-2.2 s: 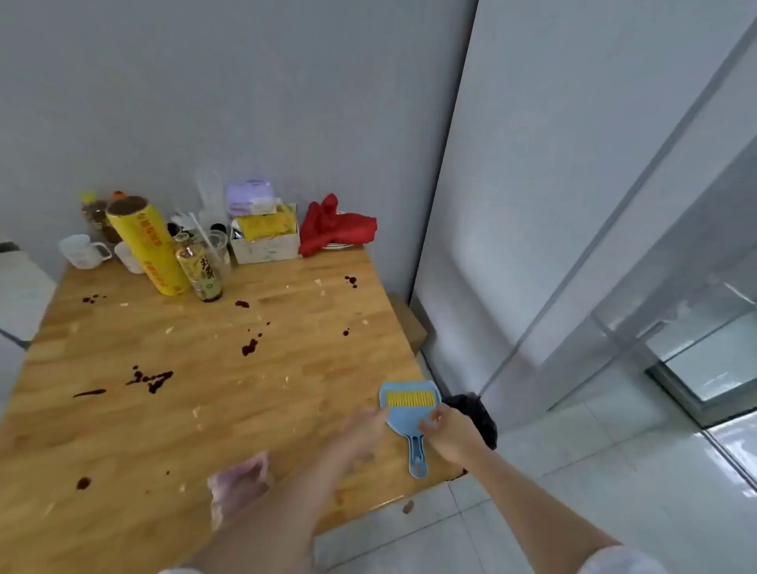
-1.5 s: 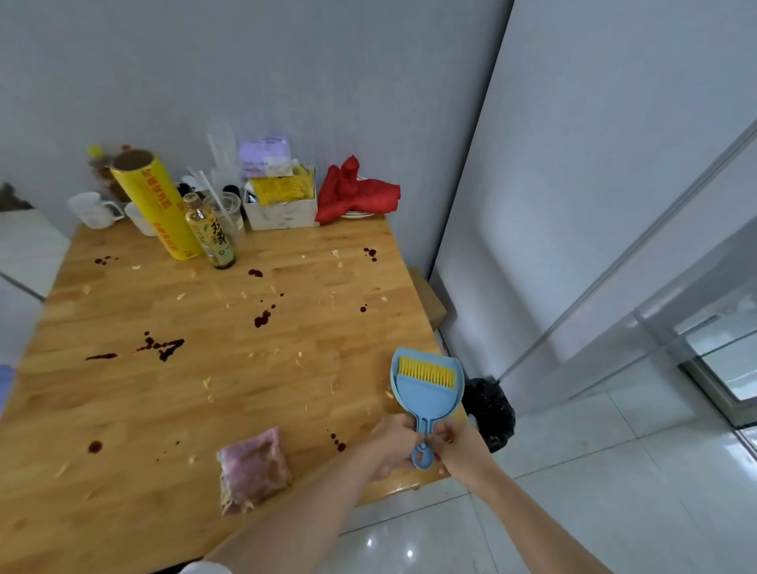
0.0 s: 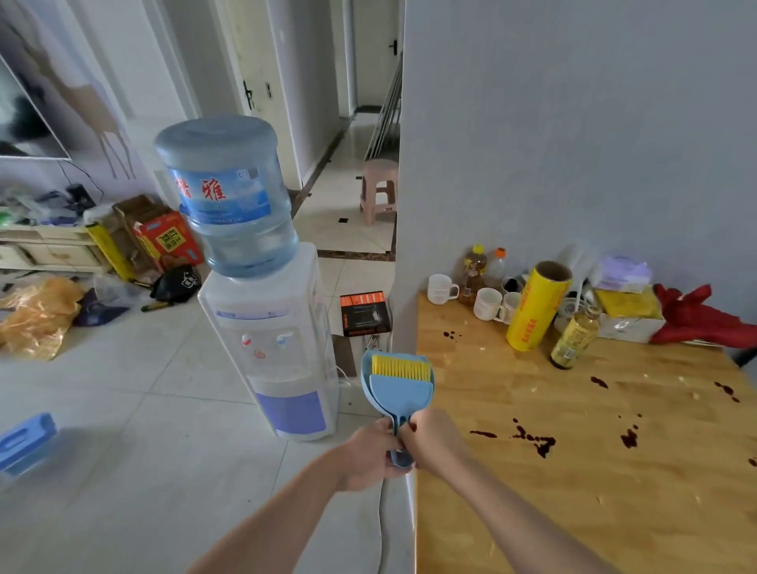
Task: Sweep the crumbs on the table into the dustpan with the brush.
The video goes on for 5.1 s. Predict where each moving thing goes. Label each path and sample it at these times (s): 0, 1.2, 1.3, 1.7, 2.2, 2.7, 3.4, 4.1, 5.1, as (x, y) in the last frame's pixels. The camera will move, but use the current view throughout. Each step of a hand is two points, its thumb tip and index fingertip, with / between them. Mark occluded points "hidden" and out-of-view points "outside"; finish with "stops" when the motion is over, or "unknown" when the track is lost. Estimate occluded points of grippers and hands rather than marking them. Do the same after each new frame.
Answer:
small blue dustpan: (396, 383) (458, 335) (458, 337) (431, 329) (407, 336) (400, 343) (394, 360) (396, 365) (405, 373)
blue hand brush with yellow bristles: (401, 381) (568, 366) (592, 373) (548, 365) (522, 343) (482, 326) (499, 361) (436, 340) (448, 365)
left hand: (404, 452)/(413, 437) (439, 341)/(429, 353) (438, 343)/(425, 353) (415, 336)/(402, 345) (391, 340)/(378, 349) (385, 346)/(372, 355) (377, 361)/(361, 369) (380, 367)/(362, 374) (385, 377)/(369, 383)
right hand: (407, 430)/(416, 444) (587, 371)/(587, 367) (607, 377)/(609, 377) (556, 363)/(556, 366) (529, 343)/(527, 345) (492, 331)/(489, 332) (507, 350)/(506, 357) (447, 333)/(443, 333) (465, 364)/(460, 364)

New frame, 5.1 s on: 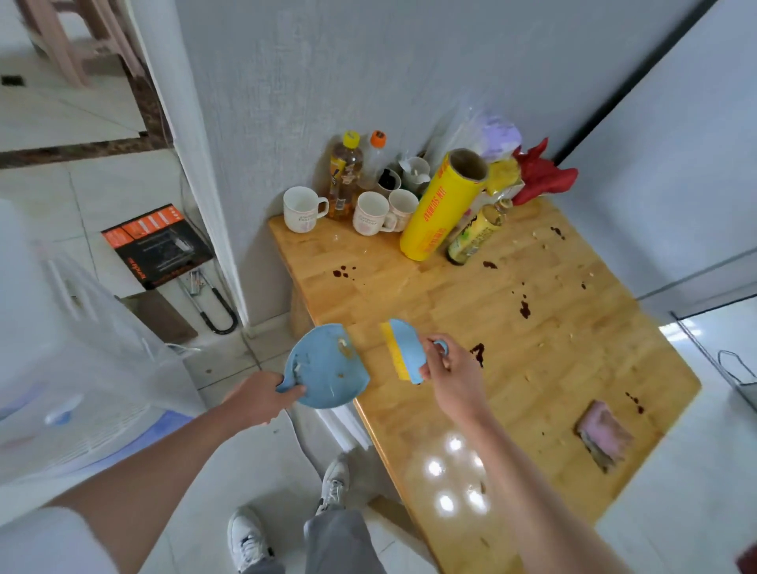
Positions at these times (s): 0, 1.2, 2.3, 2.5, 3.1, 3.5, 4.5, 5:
small blue dustpan: (326, 366) (447, 388) (377, 495) (364, 501) (366, 509) (375, 501) (366, 543) (409, 553)
blue hand brush with yellow bristles: (403, 350) (542, 380) (517, 411) (498, 414) (451, 449) (442, 458) (428, 541) (525, 505)
left hand: (303, 387)/(282, 406) (437, 414)/(420, 438) (364, 534)/(351, 566) (350, 540)/outside (345, 540)/(325, 572) (361, 530)/(347, 561) outside outside
right hand: (428, 342)/(419, 343) (562, 386)/(553, 383) (530, 387)/(533, 410) (515, 393)/(516, 414) (464, 427)/(466, 447) (456, 437)/(450, 442) (454, 526)/(441, 516) (550, 499)/(534, 490)

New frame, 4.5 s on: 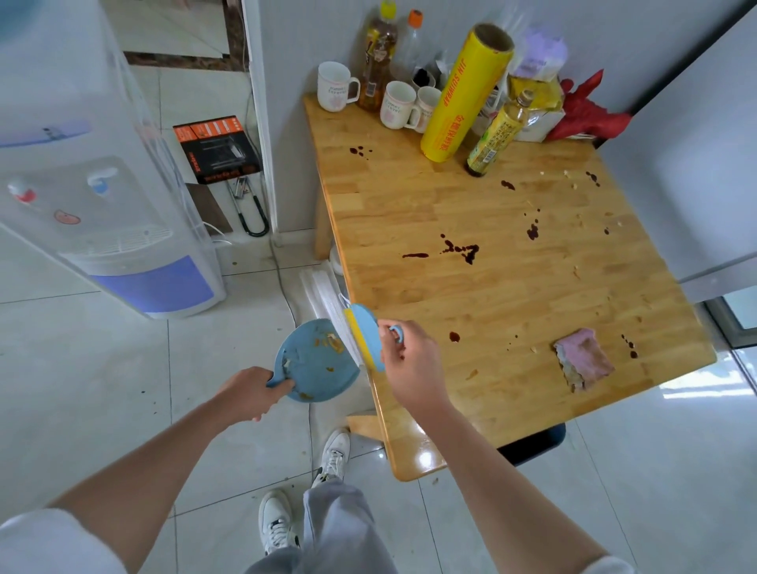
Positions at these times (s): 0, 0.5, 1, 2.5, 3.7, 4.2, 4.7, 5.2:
small blue dustpan: (317, 360) (350, 368) (353, 406) (328, 432) (339, 416) (437, 381) (602, 360) (565, 280)
blue hand brush with yellow bristles: (364, 337) (466, 343) (451, 392) (461, 402) (378, 419) (544, 399) outside (701, 303)
left hand: (291, 380)/(271, 401) (330, 398)/(316, 425) (338, 441)/(329, 471) (305, 457)/(290, 484) (313, 438)/(296, 461) (413, 409)/(398, 438) (589, 387)/(578, 415) (562, 307)/(558, 334)
right hand: (390, 328)/(382, 325) (491, 340)/(479, 335) (472, 390)/(458, 386) (480, 388)/(473, 385) (404, 407)/(392, 404) (578, 392)/(563, 391) outside (739, 292)/(718, 294)

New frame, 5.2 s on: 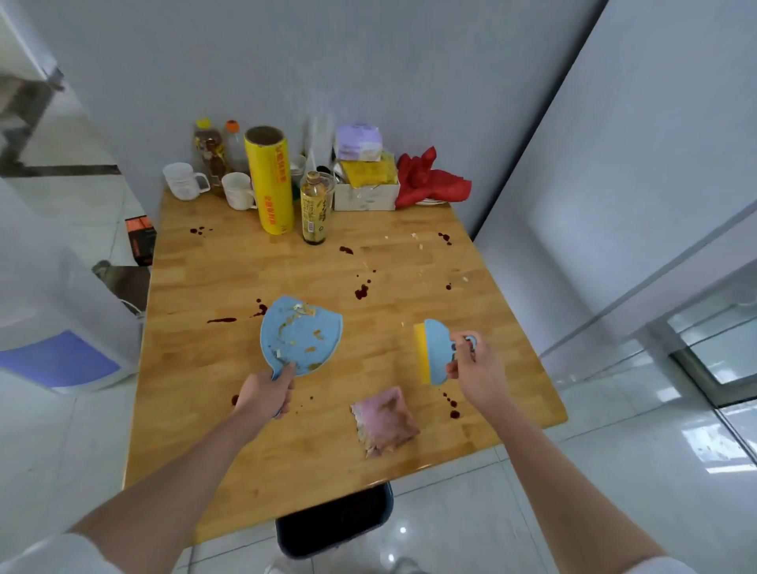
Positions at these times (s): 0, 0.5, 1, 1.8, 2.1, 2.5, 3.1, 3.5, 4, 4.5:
small blue dustpan: (300, 335) (321, 299) (314, 286) (333, 271) (328, 268) (322, 271) (337, 267) (336, 278) (341, 283) (348, 283)
blue hand brush with yellow bristles: (433, 352) (406, 322) (400, 251) (417, 256) (405, 212) (372, 231) (415, 221) (407, 239) (400, 255) (424, 225)
left hand: (295, 362)/(292, 390) (325, 323)/(332, 344) (320, 309)/(329, 328) (335, 294)/(341, 311) (331, 291)/(338, 310) (325, 294)/(333, 312) (339, 290)/(345, 307) (338, 301)/(346, 318) (344, 306)/(350, 324) (350, 306)/(356, 325)
right hand: (462, 338)/(451, 341) (424, 303)/(419, 310) (426, 237)/(419, 241) (439, 241)/(433, 246) (421, 204)/(416, 206) (385, 229)/(381, 228) (434, 218)/(428, 219) (418, 230)/(413, 233) (410, 247)/(404, 249) (439, 221)/(433, 223)

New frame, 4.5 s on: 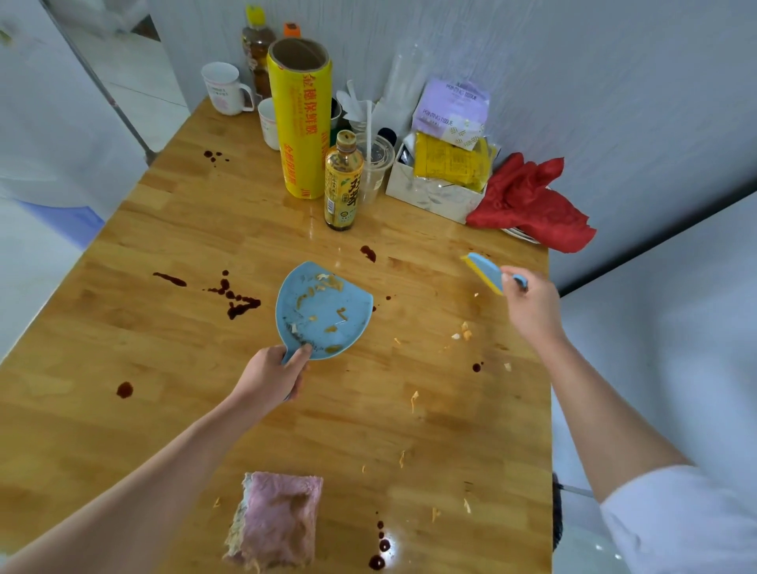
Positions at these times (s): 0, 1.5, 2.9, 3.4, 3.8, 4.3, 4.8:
small blue dustpan: (323, 311) (344, 352) (226, 395) (198, 432) (270, 415) (282, 337) (160, 403)
blue hand brush with yellow bristles: (483, 272) (503, 416) (360, 402) (338, 463) (340, 464) (356, 429) (220, 511)
stained pink cloth: (276, 520) (276, 520) (276, 520) (276, 520) (282, 512) (291, 431) (292, 418)
left hand: (308, 345)/(302, 375) (324, 387)/(315, 421) (211, 440)/(206, 478) (205, 492)/(179, 527) (253, 504)/(246, 487) (270, 414)/(263, 408) (165, 471)/(149, 487)
right hand: (507, 278)/(498, 274) (525, 420)/(515, 415) (381, 398)/(375, 393) (366, 455)/(357, 451) (363, 455)/(356, 449) (383, 419)/(375, 415) (243, 497)/(237, 488)

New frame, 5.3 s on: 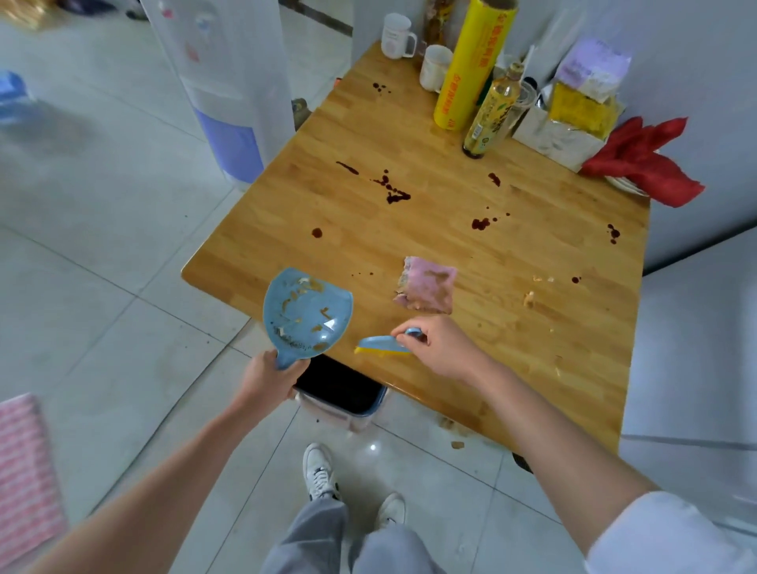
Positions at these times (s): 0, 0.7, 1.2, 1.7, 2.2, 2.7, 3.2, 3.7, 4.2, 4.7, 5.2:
small blue dustpan: (307, 314) (349, 430) (374, 406) (361, 418) (444, 314) (469, 260) (444, 286) (439, 307) (462, 328) (479, 384) (479, 468)
blue hand brush with yellow bristles: (382, 346) (418, 351) (403, 387) (395, 404) (588, 317) (612, 265) (551, 281) (501, 267) (573, 331) (559, 357) (551, 379)
left hand: (305, 362)/(290, 379) (340, 481)/(332, 496) (368, 448)/(358, 461) (356, 470)/(348, 481) (440, 365)/(428, 386) (468, 301)/(464, 318) (458, 324)/(455, 340) (457, 345)/(454, 359) (479, 368)/(474, 378) (498, 430)/(493, 442) (499, 521)/(496, 537)
right hand: (401, 334)/(391, 338) (436, 336)/(424, 333) (414, 363)/(405, 366) (409, 384)/(398, 383) (625, 299)/(603, 299) (644, 262)/(626, 259) (567, 268)/(552, 273) (520, 263)/(507, 262) (588, 316)/(574, 320) (579, 354)/(564, 352) (573, 373)/(558, 371)

